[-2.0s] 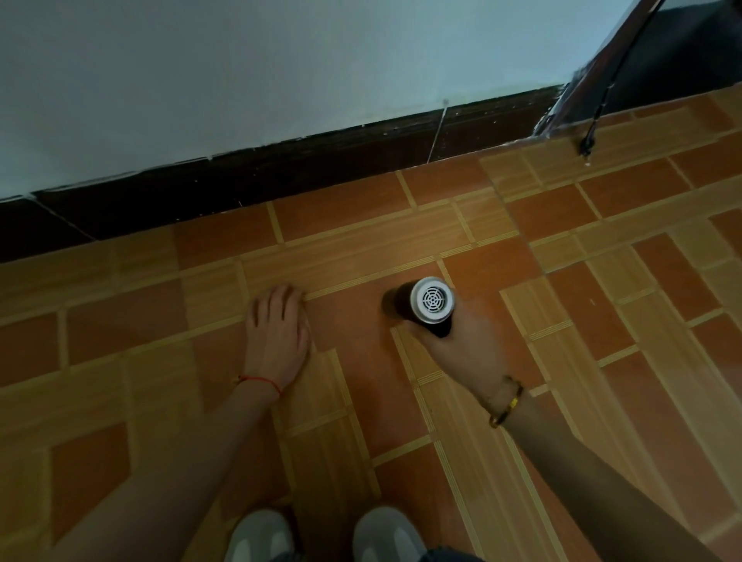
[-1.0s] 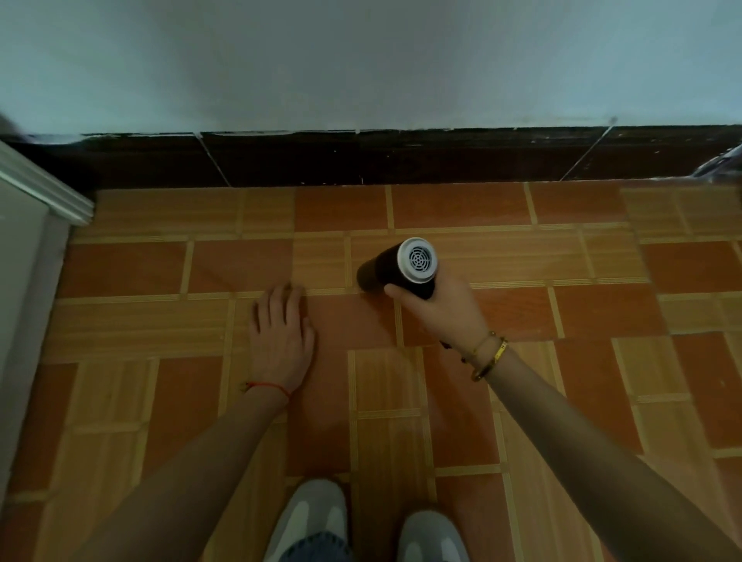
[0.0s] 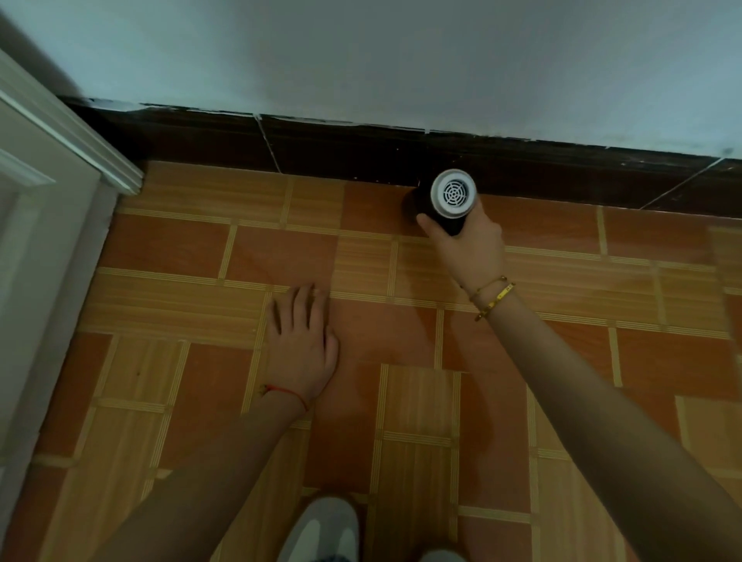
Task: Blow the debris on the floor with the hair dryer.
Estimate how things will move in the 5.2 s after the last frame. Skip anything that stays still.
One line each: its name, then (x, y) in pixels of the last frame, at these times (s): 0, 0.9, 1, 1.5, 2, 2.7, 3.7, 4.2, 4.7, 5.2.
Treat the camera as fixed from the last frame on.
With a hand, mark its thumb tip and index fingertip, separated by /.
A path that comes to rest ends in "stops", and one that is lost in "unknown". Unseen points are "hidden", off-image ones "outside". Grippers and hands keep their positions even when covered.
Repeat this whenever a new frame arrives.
black hair dryer: (444, 199) (355, 188) (330, 187) (261, 174) (178, 178) (109, 266) (264, 295) (272, 305) (356, 310) (426, 311)
left hand: (327, 327)/(319, 293) (310, 335)/(307, 302) (294, 339)/(291, 305) (239, 336)/(225, 310) (238, 337)/(225, 307) (180, 385)/(169, 356) (217, 381)/(206, 357) (226, 369)/(213, 345) (290, 354)/(283, 322) (331, 347)/(326, 313)
right hand: (418, 215)/(452, 188) (334, 207)/(363, 172) (308, 207)/(338, 171) (243, 196)/(266, 158) (165, 208)/(184, 169) (100, 298)/(115, 260) (250, 326)/(263, 278) (261, 333)/(274, 273) (343, 338)/(358, 299) (406, 337)/(420, 315)

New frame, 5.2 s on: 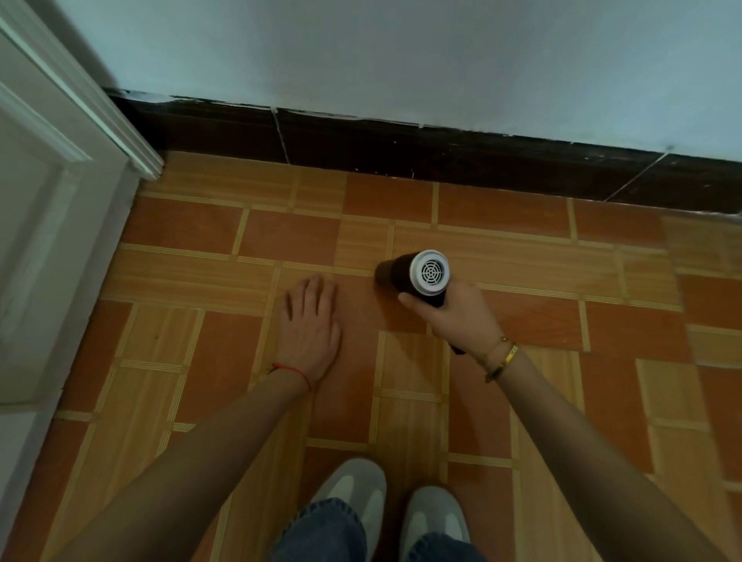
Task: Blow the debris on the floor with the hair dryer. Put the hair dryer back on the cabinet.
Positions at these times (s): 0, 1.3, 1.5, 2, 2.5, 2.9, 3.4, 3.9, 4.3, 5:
black hair dryer: (419, 276) (414, 268) (411, 268) (404, 256) hidden hidden hidden hidden hidden hidden
left hand: (334, 314)/(329, 286) (373, 263)/(376, 260) (370, 262)/(370, 259) (365, 248)/(366, 247) unknown
right hand: (402, 296)/(413, 281) (413, 271)/(406, 302) (411, 272)/(403, 300) (413, 266)/(396, 294) unknown

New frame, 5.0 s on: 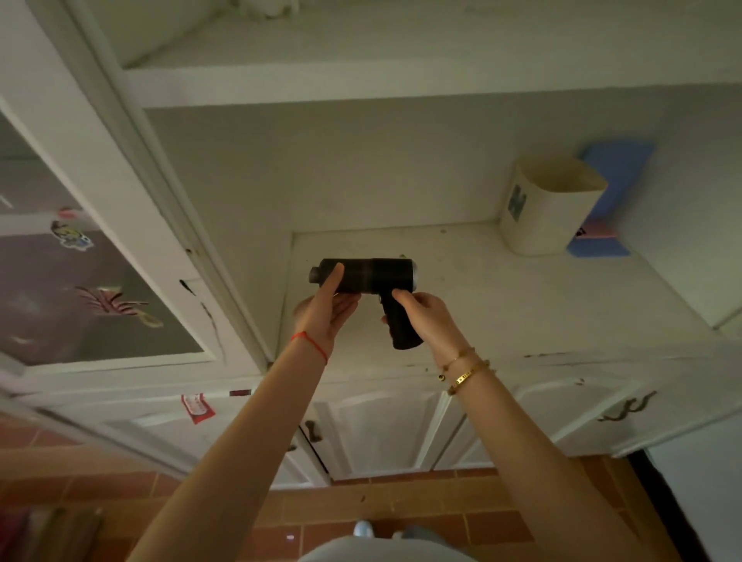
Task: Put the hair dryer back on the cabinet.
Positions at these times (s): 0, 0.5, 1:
black hair dryer: (376, 278) (352, 236) (345, 232)
left hand: (344, 270)/(346, 281) (329, 234)/(330, 245) (322, 229)/(326, 248)
right hand: (393, 292)/(388, 307) (364, 242)/(370, 267) (357, 237)/(376, 250)

